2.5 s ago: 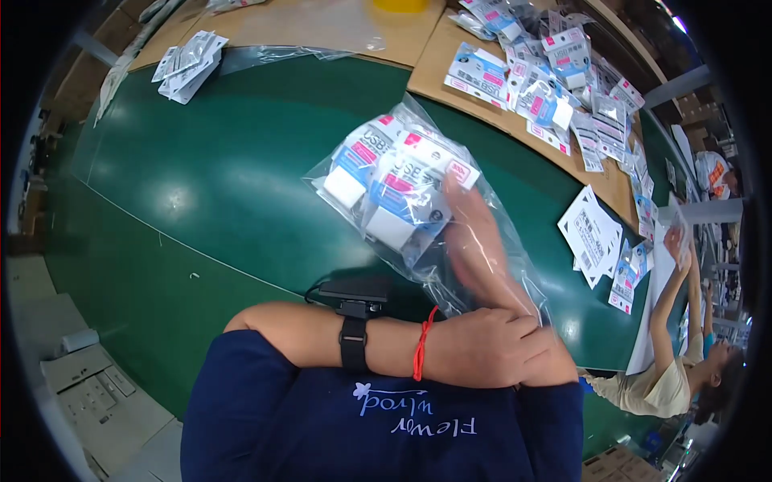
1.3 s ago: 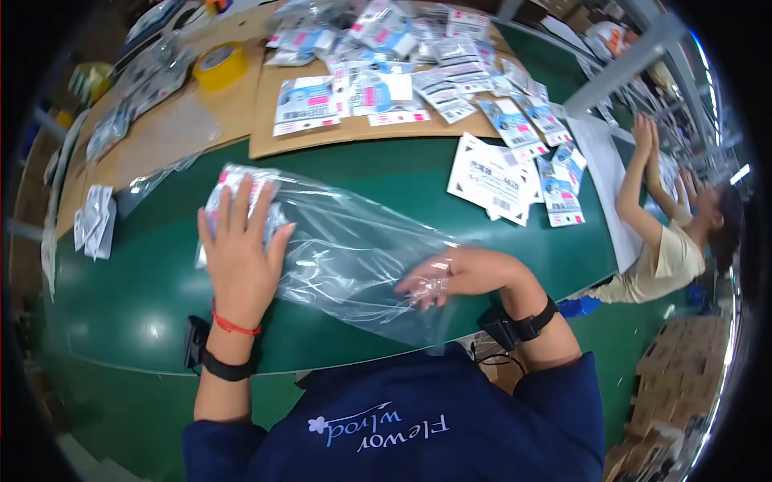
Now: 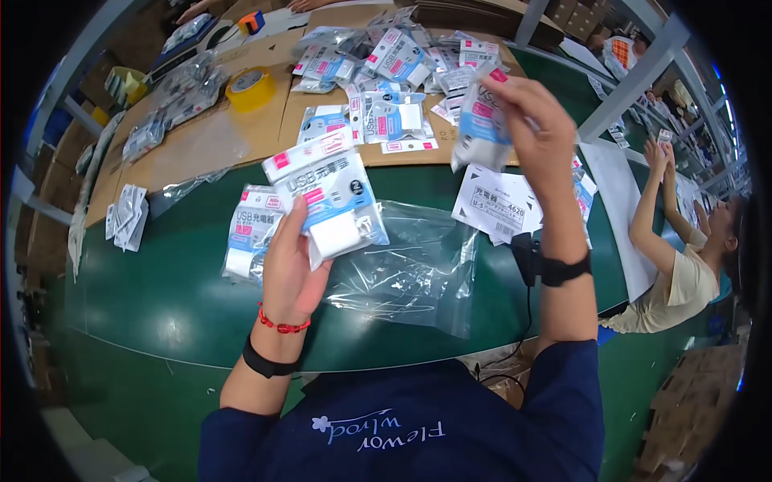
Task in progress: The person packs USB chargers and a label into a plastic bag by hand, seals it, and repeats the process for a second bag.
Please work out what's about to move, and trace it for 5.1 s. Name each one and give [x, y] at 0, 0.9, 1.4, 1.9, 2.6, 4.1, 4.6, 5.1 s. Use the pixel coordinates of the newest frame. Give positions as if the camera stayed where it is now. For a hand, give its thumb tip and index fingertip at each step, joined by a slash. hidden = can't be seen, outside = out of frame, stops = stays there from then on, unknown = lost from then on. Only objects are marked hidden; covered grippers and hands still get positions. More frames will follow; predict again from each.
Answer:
clear plastic bag: [374, 265] [374, 265] [374, 265] [374, 265] [374, 265] [374, 265] [348, 253] [337, 259]
bunch of USB charger packs: [328, 199] [395, 198] [395, 274] [321, 255] [332, 261] [515, 246] [470, 298] [420, 292]
left hand: [301, 197]/[323, 181] [381, 237]/[382, 206] [344, 234]/[366, 195] [271, 225]/[293, 198] [284, 234]/[299, 192] [426, 267]/[416, 250] [429, 291]/[425, 287] [448, 354]/[446, 344]
right hand: [503, 107]/[486, 86] [422, 183]/[399, 170] [414, 323]/[380, 322] [541, 307]/[550, 274] [563, 306]/[555, 269] [538, 229]/[526, 210] [474, 283]/[467, 272] [441, 277]/[429, 265]

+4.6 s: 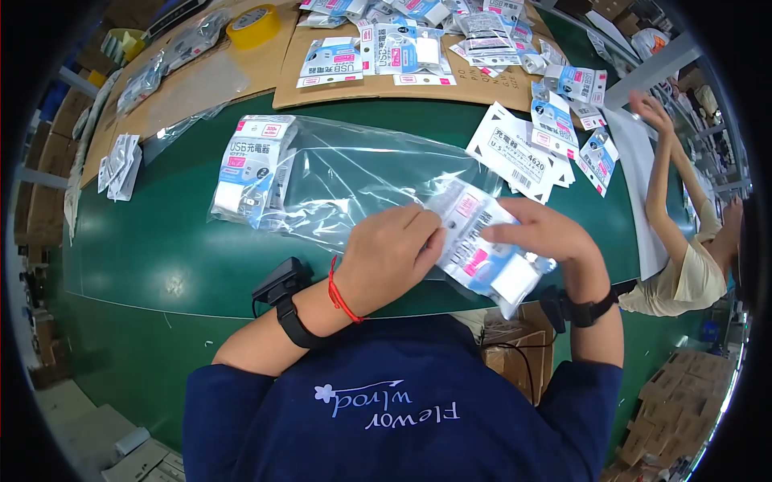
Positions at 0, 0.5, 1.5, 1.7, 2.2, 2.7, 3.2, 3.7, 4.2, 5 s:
clear plastic bag: [350, 187] [337, 196] [348, 200] [342, 200] [350, 205] [348, 197] [320, 206] stops
bunch of USB charger packs: [485, 245] [438, 231] [343, 206] [324, 195] [309, 191] [303, 185] [298, 192] stops
bunch of USB charger packs: hidden hidden hidden hidden [401, 54] [405, 49] [274, 114] [205, 168] [252, 137] [420, 145]
left hand: [438, 234]/[434, 229] [455, 307]/[452, 297] [473, 299]/[485, 313] [471, 309]/[478, 324] [371, 228]/[358, 169] [396, 227]/[389, 164] [279, 130]/[290, 105] [187, 178]/[202, 150] [229, 143]/[246, 122] [399, 142]/[395, 121]
right hand: [488, 231]/[479, 220] [452, 221]/[438, 208] [371, 209]/[369, 206] [357, 205]/[354, 195] [410, 230]/[395, 225] [420, 49]/[454, 28] [326, 68]/[332, 63] [355, 102]/[359, 82] [334, 63]/[358, 35] [434, 130]/[434, 102]

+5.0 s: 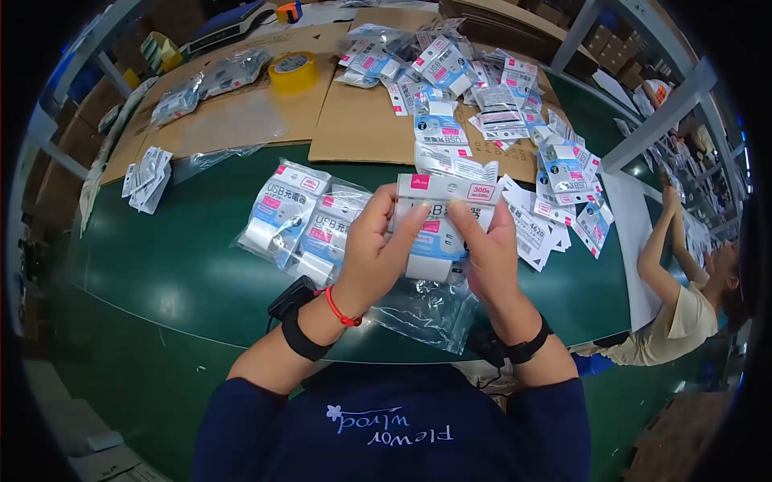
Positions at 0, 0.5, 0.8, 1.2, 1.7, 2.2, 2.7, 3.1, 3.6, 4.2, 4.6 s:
clear plastic bag: [356, 253] [356, 253] [375, 257] [379, 260] [364, 258] [357, 262] [359, 255] [356, 266] [360, 260] [394, 280] [389, 274]
bunch of USB charger packs: [444, 219] [485, 212] [527, 265] [487, 306] [452, 274] [429, 279] [378, 257] [375, 263] [354, 239] [351, 253] [350, 242]
left hand: [426, 214]/[422, 193] [421, 230]/[417, 221] [444, 296]/[433, 287] [441, 303]/[435, 299] [436, 314]/[437, 308] [438, 327]/[444, 310] [450, 348]/[465, 324] [446, 350]/[464, 324] [442, 327]/[451, 292] [372, 266]/[367, 217] unknown
right hand: [456, 206]/[456, 179] [511, 214]/[511, 185] [551, 245]/[545, 218] [487, 290]/[471, 267] [452, 256]/[436, 242] [434, 260]/[414, 241] [391, 248]/[389, 224] [401, 258]/[393, 261] [407, 251]/[396, 254] [533, 386]/[520, 381] [520, 246]/[523, 227]

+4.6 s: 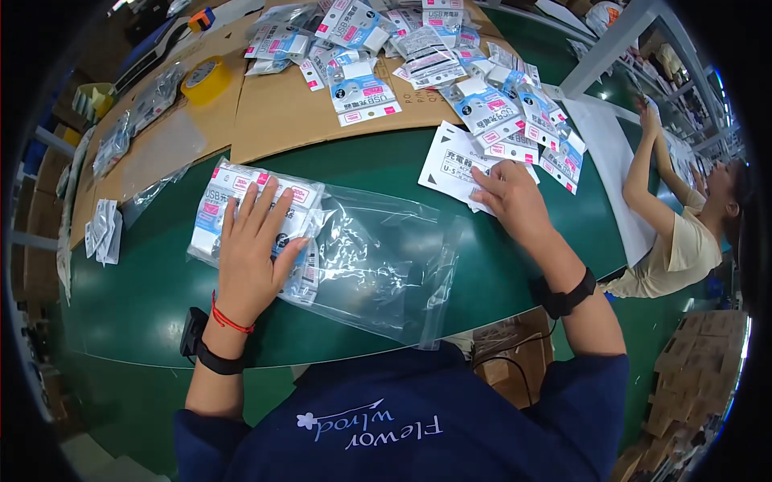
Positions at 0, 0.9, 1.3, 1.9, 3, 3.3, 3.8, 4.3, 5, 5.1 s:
clear plastic bag: [327, 265] [315, 254] [315, 254] [315, 254] [315, 254] [308, 252] [301, 245] stops
bunch of USB charger packs: [270, 260] [227, 288] stops
white printed paper label: [464, 166] [367, 203] [485, 241] [462, 231] [379, 256] [336, 229] [342, 215] [358, 227] [268, 218] [264, 215]
right hand: [478, 195]/[477, 174] [443, 208]/[442, 204] [527, 247]/[534, 253] [504, 240]/[500, 243] [423, 259]/[414, 254] [378, 245]/[370, 235] [378, 235]/[371, 220] [399, 250]/[395, 227] [328, 237]/[325, 239] [321, 233]/[318, 236]

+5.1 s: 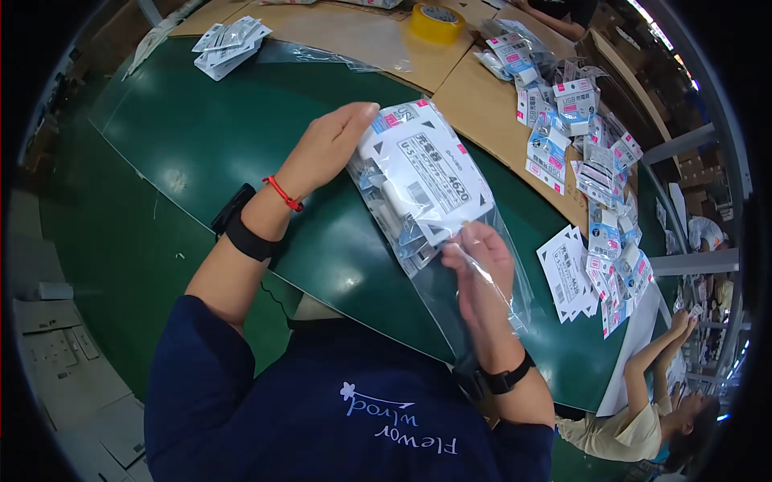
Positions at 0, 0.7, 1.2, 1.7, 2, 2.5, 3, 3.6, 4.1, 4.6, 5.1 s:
clear plastic bag: [440, 223] [439, 219] [434, 225] [436, 224] [435, 222] [436, 221] [429, 232] [424, 251] [430, 252] [444, 264] [434, 249]
white printed paper label: [432, 175] [423, 162] [420, 172] [418, 170] [417, 165] [418, 157] stops
thin clear adhesive backing strip: hidden hidden hidden hidden hidden hidden hidden [491, 340] [517, 340] [461, 396] hidden
left hand: [366, 112]/[367, 107] [373, 114]/[375, 115] [370, 115]/[373, 119] [368, 114]/[371, 120] [366, 115]/[372, 117] [369, 118]/[373, 118] [399, 194]/[417, 158] [435, 366]/[436, 367] [427, 355]/[435, 358] [418, 353]/[424, 345] [395, 289]/[405, 289]
right hand: [471, 232]/[459, 230] [436, 223]/[428, 233] [424, 251]/[421, 262] [437, 260]/[444, 216] [442, 269]/[446, 224] [423, 259]/[427, 206] [478, 301]/[491, 263] [459, 373]/[466, 365] [539, 354]/[541, 347] [499, 398]/[498, 400] [539, 403]/[532, 399]

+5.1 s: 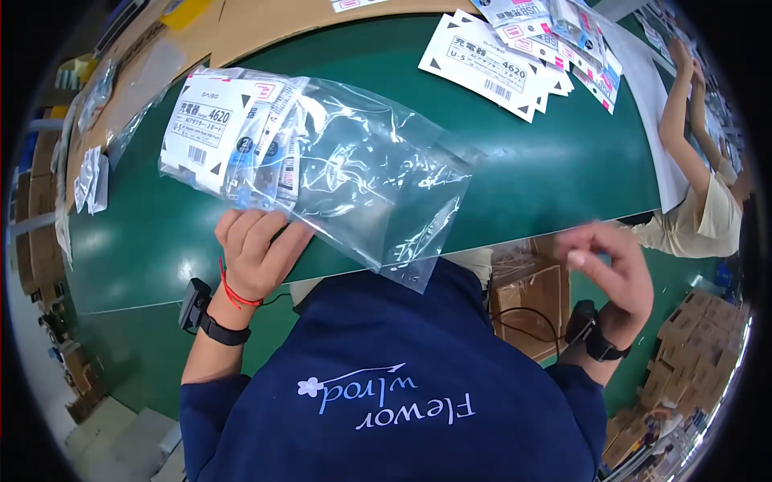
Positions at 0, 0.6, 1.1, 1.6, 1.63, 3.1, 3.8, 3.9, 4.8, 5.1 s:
clear plastic bag: [314, 163] [298, 158] [308, 176] [283, 188] [279, 188] [245, 126] [257, 125] [255, 125] [259, 126] [244, 148]
bunch of USB charger packs: [251, 142] [251, 142] [247, 154] [245, 176] [247, 177] [242, 162] [253, 162] [253, 162] [274, 165] hidden
white printed paper label: [203, 124] [203, 124] [194, 135] [206, 139] [209, 142] [240, 115] [266, 108] [260, 103] [246, 112] [245, 138]
left hand: [302, 230]/[295, 228] [327, 234]/[322, 227] [334, 274]/[337, 271] [296, 261]/[276, 235] [299, 254]/[282, 228] [164, 119]/[182, 107] [173, 135]/[177, 126] [174, 135]/[186, 125] [165, 123]/[195, 118] [198, 131]/[220, 111]
right hand: [567, 240]/[556, 237] [412, 88]/[392, 70] [427, 98]/[401, 78] [364, 159]/[307, 162] [361, 168]/[308, 174] [276, 38]/[279, 52] [258, 36]/[264, 38] [217, 52]/[216, 44] [277, 54]/[286, 48] [274, 65]/[272, 59]

